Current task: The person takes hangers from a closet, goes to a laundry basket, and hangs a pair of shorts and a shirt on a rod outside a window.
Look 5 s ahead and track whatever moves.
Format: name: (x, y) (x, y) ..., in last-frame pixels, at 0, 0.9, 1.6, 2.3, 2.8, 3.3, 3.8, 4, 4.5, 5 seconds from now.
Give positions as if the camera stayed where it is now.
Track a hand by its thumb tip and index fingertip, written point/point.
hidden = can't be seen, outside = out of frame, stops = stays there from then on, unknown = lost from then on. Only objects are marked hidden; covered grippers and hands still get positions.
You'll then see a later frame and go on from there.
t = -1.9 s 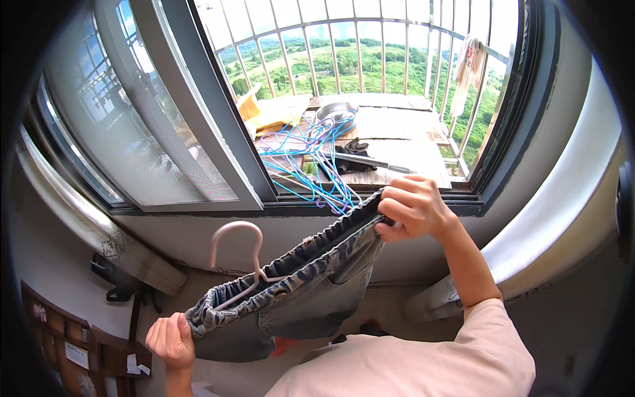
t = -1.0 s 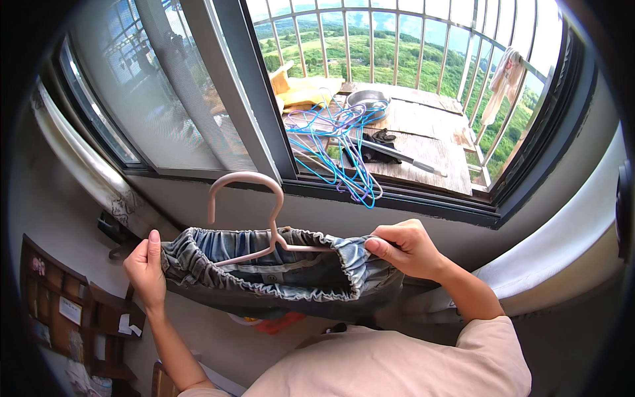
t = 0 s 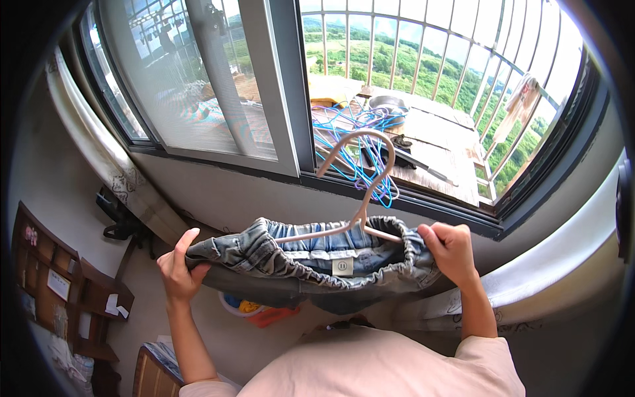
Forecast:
blue denim shorts: (313, 268) (326, 258) (318, 227) (241, 212) (200, 233) (123, 234) (118, 277) (112, 286) (104, 302) (102, 313)
pale pink plastic hanger: (361, 213) (299, 201) (217, 132) (116, 124) (57, 180) hidden hidden hidden hidden hidden
left hand: (215, 261)/(196, 234) (214, 258)/(201, 255) (167, 231)/(165, 228) (98, 246)/(101, 239) (67, 293)/(70, 285) (55, 340)/(62, 328) (63, 359)/(70, 346) unknown
right hand: (420, 228)/(426, 242) (452, 210)/(447, 214) (416, 210)/(415, 193) (359, 233)/(360, 238) (359, 226)/(351, 225) (314, 249)/(306, 245) (239, 313)/(237, 313) (241, 335)/(241, 337) (247, 352)/(252, 351) (211, 278)/(210, 278)

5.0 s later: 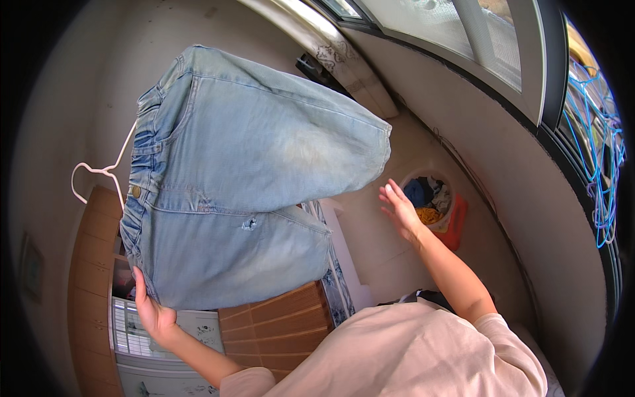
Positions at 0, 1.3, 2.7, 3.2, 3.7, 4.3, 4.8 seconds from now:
blue denim shorts: (236, 189) (256, 211) (263, 221) (267, 213) (268, 209) (264, 200) (264, 181)
pale pink plastic hanger: (105, 171) (142, 169) (149, 171) (143, 167) (140, 161) (128, 146) (139, 147)
left hand: (134, 266)/(147, 255) (152, 263)/(165, 258) (152, 263)/(161, 256) (150, 264)/(160, 257) (151, 266)/(161, 258) (148, 262)/(162, 252) (163, 246)/(176, 234)
right hand: (386, 188)/(388, 183) (418, 215)/(419, 221) (429, 216)/(426, 218) (430, 219)/(428, 222) (433, 215)/(428, 223) (429, 224)/(421, 223) (378, 261)/(377, 262)

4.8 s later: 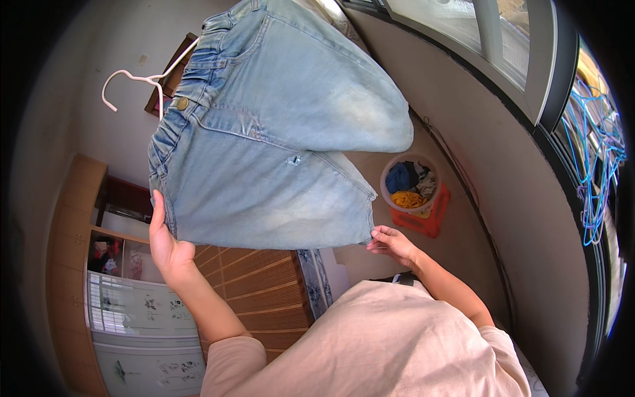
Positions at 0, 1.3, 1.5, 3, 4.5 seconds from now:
blue denim shorts: (273, 134) (285, 172) (332, 171) (411, 191) (425, 131)
pale pink plastic hanger: (149, 79) (236, 112) (311, 108) (413, 102) outside
left hand: (155, 192)/(170, 180) (208, 189)/(219, 183) (250, 176)/(261, 170) (334, 195)/(339, 208) (240, 60)/(252, 77)
right hand: (373, 232)/(370, 233) (400, 243)/(397, 242) (474, 241)/(474, 235) unknown

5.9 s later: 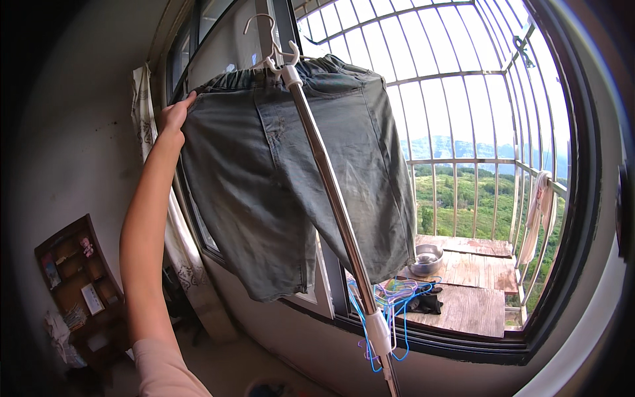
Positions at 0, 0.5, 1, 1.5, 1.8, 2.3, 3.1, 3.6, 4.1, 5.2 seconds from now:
blue denim shorts: (293, 164) (394, 127) (448, 61) (451, 18) (453, 15) (461, 42) (458, 124) (458, 124) (458, 124) hidden
pale pink plastic hanger: (273, 55) (371, 19) outside outside outside outside hidden hidden hidden hidden
metal clothes-lifting pole: (377, 331) (426, 272) (497, 123) (484, 44) (488, 39) (494, 62) (437, 158) (460, 272) (464, 285) (461, 288)
stainless steel bowl: (425, 260) (425, 260) (425, 260) (425, 260) (425, 260) (425, 260) (425, 260) (425, 260) (425, 260) (380, 236)
left hand: (197, 90)/(196, 102) (271, 41)/(272, 60) (411, 203)/(392, 171) (375, 309)/(369, 277) (363, 324)/(359, 301) (355, 338)/(353, 320) (328, 369)/(327, 362) outside (337, 385)/(338, 384) outside
right hand: outside (404, 388)/outside (491, 283)/(501, 290) (524, 167)/(535, 170) (524, 147)/(535, 150) (512, 184)/(524, 187) (491, 271)/(499, 268) (499, 354)/(506, 348) (506, 347)/(512, 340) (392, 240)/(389, 246)

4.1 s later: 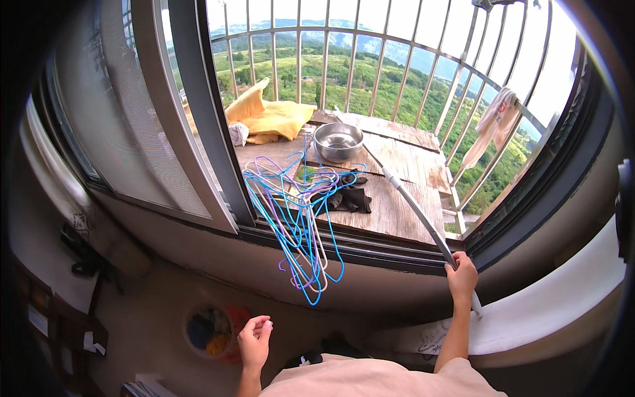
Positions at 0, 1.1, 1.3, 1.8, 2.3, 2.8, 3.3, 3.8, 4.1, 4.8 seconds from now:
stainless steel bowl: (338, 142) (279, 114) (241, 119) (236, 133) (217, 144) (181, 169) hidden hidden hidden hidden
yellow T-shirt: (217, 344) (217, 344) (217, 344) (217, 344) (217, 344) (217, 344) (217, 344) (215, 344) (187, 335) (187, 341)
left hand: (268, 321)/(268, 318) (255, 343)/(252, 339) (260, 353)/(257, 349) (265, 371)/(262, 367) (259, 342)/(257, 340) (259, 353)/(258, 356) (234, 350)/(230, 350) (228, 344)/(229, 350) (194, 346)/(202, 345) (207, 361)/(203, 351)
right hand: (449, 261)/(455, 255) (295, 117)/(292, 124) (258, 122)/(254, 128) (248, 132)/(245, 133) (280, 137)/(276, 136) (290, 347)/(278, 332) (285, 360)/(286, 355) (290, 360)/(291, 356) (267, 357)/(269, 355) (195, 342)/(192, 338)

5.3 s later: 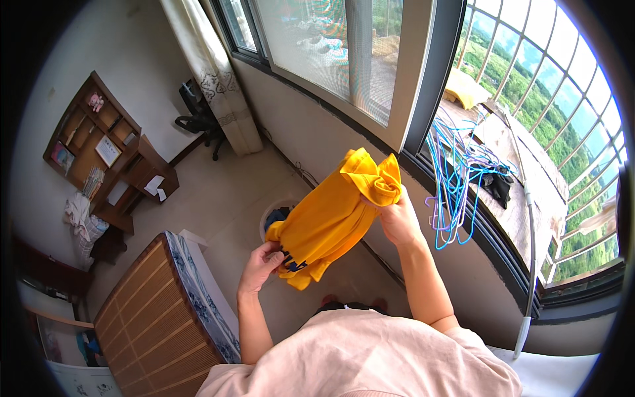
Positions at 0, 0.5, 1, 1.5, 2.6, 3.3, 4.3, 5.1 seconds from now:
yellow T-shirt: (332, 218) (329, 227) (263, 211) (237, 206) (228, 257) (268, 256) (207, 230) (250, 215)
left hand: (282, 255)/(282, 243) (308, 241)/(305, 216) (207, 229)/(196, 223) (145, 209)/(148, 209) (181, 273)/(179, 231) (232, 234)/(237, 223) (101, 226)/(113, 216) (144, 219)/(160, 210)
right hand: (360, 193)/(356, 183) (316, 201)/(312, 199) (327, 143)/(326, 141) (308, 109)/(305, 111) (282, 207)/(265, 212) (271, 234)/(256, 210) (245, 145)/(259, 149) (290, 117)/(284, 131)

